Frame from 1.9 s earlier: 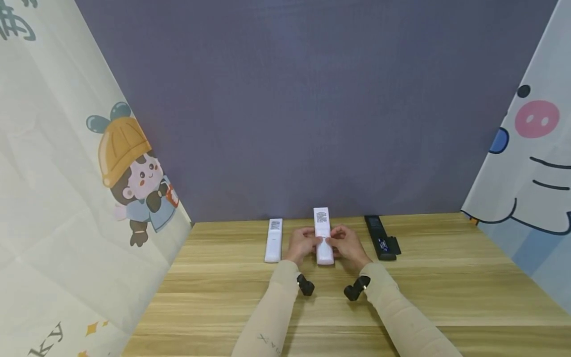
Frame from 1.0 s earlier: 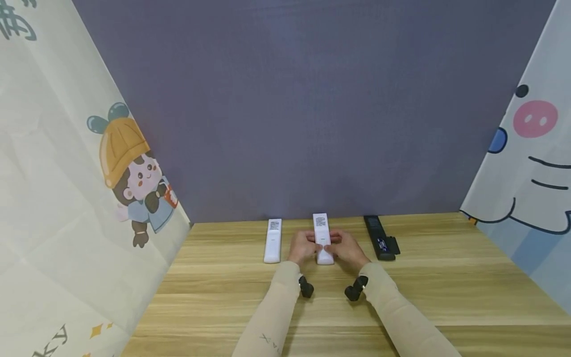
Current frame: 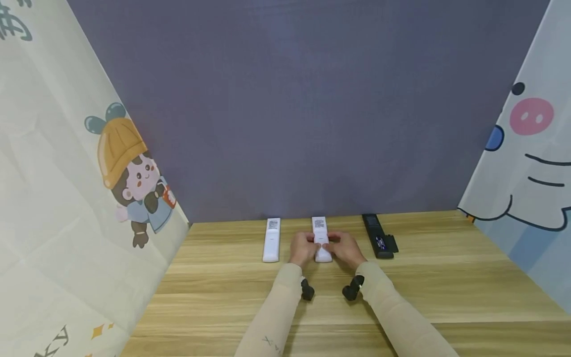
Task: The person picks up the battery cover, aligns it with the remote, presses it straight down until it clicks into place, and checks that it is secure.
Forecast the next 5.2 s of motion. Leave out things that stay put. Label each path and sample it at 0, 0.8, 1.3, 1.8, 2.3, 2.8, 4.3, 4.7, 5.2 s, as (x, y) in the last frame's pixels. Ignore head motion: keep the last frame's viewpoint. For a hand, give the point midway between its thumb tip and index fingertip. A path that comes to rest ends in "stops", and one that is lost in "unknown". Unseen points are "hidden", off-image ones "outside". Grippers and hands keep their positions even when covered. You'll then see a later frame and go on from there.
left hand: (320, 243) (321, 233) (334, 218) (353, 222) (372, 231) (379, 237) (382, 238) (383, 236) (379, 234)
right hand: (328, 242) (340, 236) (375, 224) (400, 235) (399, 239) (398, 241) (403, 242) stops

